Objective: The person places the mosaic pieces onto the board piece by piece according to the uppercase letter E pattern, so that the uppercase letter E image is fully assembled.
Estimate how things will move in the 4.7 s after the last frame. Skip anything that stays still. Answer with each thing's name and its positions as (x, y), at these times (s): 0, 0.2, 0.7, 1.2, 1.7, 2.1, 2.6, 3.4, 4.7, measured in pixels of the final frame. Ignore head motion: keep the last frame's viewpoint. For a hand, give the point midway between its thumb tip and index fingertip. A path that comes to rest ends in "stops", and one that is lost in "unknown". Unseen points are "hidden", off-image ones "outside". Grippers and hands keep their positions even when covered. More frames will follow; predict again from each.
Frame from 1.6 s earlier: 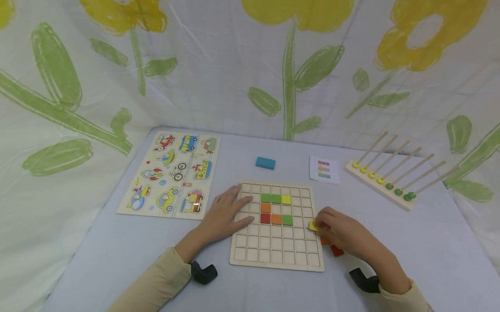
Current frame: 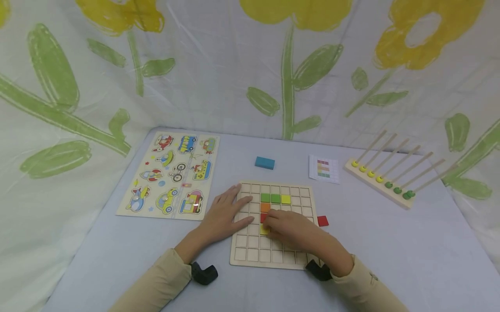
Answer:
red square mosaic tile: (323, 221) (323, 221) (323, 221) (323, 221) (323, 220) (310, 223) (276, 242) (264, 242) (265, 241)
right hand: (262, 235) (262, 235) (296, 219) (321, 224) (321, 225) (308, 229) (274, 245) (263, 247) (335, 251)

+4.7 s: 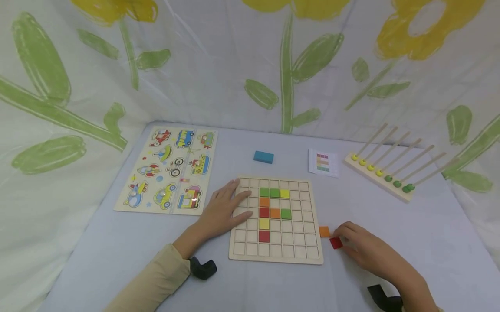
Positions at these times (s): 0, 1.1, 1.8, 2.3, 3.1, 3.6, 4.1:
red square mosaic tile: (336, 243) (298, 237) (276, 238) stops
right hand: (334, 246) (296, 243) (275, 243) (273, 243) (326, 233) stops

